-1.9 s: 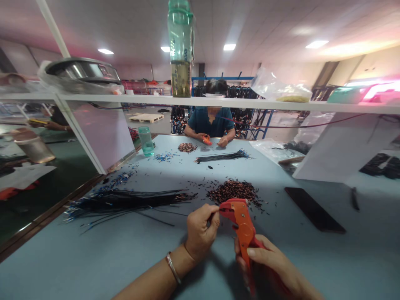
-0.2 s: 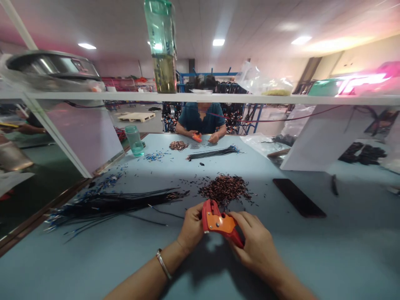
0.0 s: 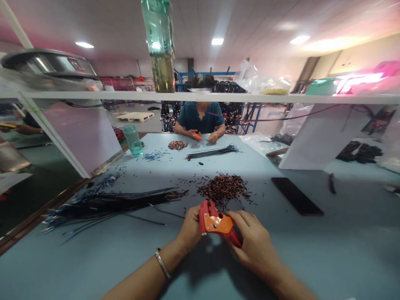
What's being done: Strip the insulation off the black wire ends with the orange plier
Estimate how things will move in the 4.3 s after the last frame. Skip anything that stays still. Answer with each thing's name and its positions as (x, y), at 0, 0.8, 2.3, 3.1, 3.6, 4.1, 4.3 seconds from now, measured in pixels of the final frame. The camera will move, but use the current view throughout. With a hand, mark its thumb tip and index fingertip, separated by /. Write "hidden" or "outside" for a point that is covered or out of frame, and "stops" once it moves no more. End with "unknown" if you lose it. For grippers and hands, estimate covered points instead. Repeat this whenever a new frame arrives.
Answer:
orange wire-stripping plier: (223, 225) (226, 224) (230, 222) (230, 224) (231, 223) (233, 222) (233, 219)
left hand: (223, 219)/(219, 219) (226, 221)/(227, 224) (205, 202)/(209, 201) (208, 205)/(212, 209) stops
right hand: (229, 232)/(224, 215) (234, 234)/(227, 223) (232, 236)/(222, 235) (232, 240)/(222, 239) (229, 237)/(226, 242) (225, 236)/(234, 251) (231, 230)/(230, 238)

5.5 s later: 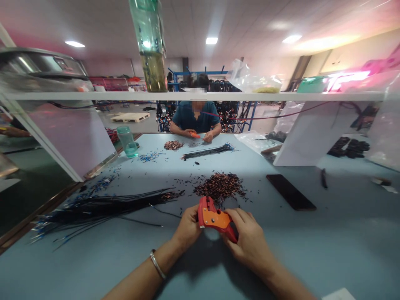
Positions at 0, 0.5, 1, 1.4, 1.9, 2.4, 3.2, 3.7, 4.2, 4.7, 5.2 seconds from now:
orange wire-stripping plier: (221, 221) (220, 222) (222, 223) (231, 213) (227, 218) (227, 218) (228, 222) (228, 222) (228, 221) (234, 211) (220, 223)
left hand: (218, 216)/(217, 219) (221, 218)/(219, 222) (220, 217)/(220, 222) (207, 206)/(210, 207) (202, 203)/(204, 206) (203, 202)/(205, 203) (203, 205)/(207, 207) (203, 205)/(207, 207) (203, 205)/(207, 209) (203, 204)/(205, 207) (215, 214)/(210, 219)
right hand: (224, 229)/(222, 213) (227, 231)/(222, 215) (231, 233)/(227, 231) (226, 228)/(226, 227) (227, 231)/(219, 231) (228, 235)/(219, 233) (226, 240)/(221, 240) (224, 238)/(227, 247) (220, 234)/(231, 248) (228, 225)/(227, 225) (225, 231)/(221, 215)

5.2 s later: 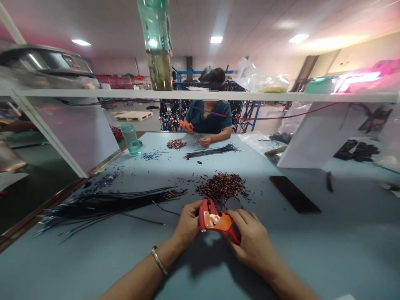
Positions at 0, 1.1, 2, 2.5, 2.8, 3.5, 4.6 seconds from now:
orange wire-stripping plier: (223, 223) (226, 219) (229, 218) (229, 220) (229, 221) (230, 223) (231, 218)
left hand: (217, 214)/(212, 218) (217, 211)/(218, 217) (206, 201)/(208, 207) (207, 203)/(210, 207) stops
right hand: (228, 231)/(224, 215) (231, 230)/(232, 233) (230, 233)/(222, 231) (230, 239)/(221, 236) (230, 240)/(221, 236) (229, 241)/(224, 245) (229, 230)/(229, 239)

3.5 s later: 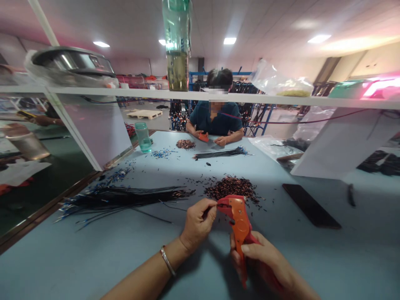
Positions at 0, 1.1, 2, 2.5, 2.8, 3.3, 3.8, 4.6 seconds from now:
orange wire-stripping plier: (242, 228) (243, 224) (230, 230) (233, 226) (233, 224) (240, 218) (243, 223) (240, 226)
single black wire: (185, 210) (186, 211) (189, 214) (192, 216) (191, 216) (189, 215) (185, 212) (185, 210)
left hand: (216, 206)/(220, 209) (217, 206)/(219, 212) (227, 218)/(223, 221) (233, 222)/(231, 227) (233, 222)/(230, 227) (223, 212)/(226, 215) (212, 203)/(216, 203) (215, 205)/(219, 207)
right hand: (241, 247)/(234, 250) (240, 235)/(239, 245) (239, 237)/(233, 220) (239, 235)/(234, 218) (241, 234)/(236, 227) (241, 229)/(242, 231) (241, 237)/(233, 236) (241, 245)/(231, 242)

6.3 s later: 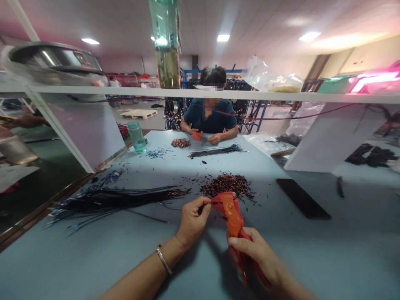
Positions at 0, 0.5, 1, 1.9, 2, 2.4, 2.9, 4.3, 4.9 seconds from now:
orange wire-stripping plier: (235, 224) (236, 221) (255, 213) (228, 223) (229, 223) (229, 222) (229, 220) (201, 261) outside
single black wire: (181, 209) (181, 211) (179, 210) (186, 213) (186, 213) (187, 214) (187, 215) hidden outside
left hand: (212, 203)/(215, 208) (213, 204)/(215, 208) (208, 201)/(210, 205) (225, 217)/(221, 219) (226, 219)/(223, 221) (228, 221)/(227, 222) (227, 216)/(226, 221) outside/(213, 250) unknown
right hand: (228, 238)/(235, 251) (231, 233)/(233, 242) (249, 224)/(242, 227) (233, 231)/(229, 215) (233, 230)/(230, 214) (234, 231)/(229, 217) (237, 231)/(236, 234) (202, 294)/(200, 244) outside/(239, 296)

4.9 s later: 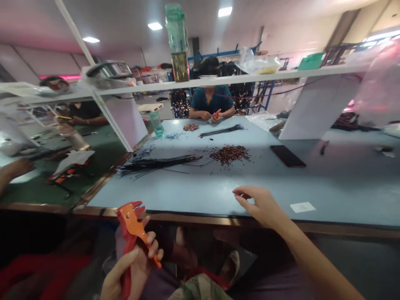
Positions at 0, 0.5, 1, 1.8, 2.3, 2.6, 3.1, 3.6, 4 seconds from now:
orange wire-stripping plier: (134, 233) (135, 244) (136, 255) (204, 163) (197, 159) (204, 161) (201, 162) (208, 164) (203, 165)
single black wire: (234, 195) (187, 161) hidden hidden hidden hidden hidden hidden hidden
single black wire: hidden hidden (196, 159) (238, 168) (221, 176) (221, 184) (220, 178) (219, 177) (235, 169)
right hand: (236, 195)/(231, 194) (190, 174)/(189, 168) (202, 160)/(202, 158) (231, 165)/(224, 162) (225, 174)/(219, 179) (217, 179)/(216, 180) (222, 178)/(227, 187) (221, 180)/(219, 183) (237, 172)/(236, 172)

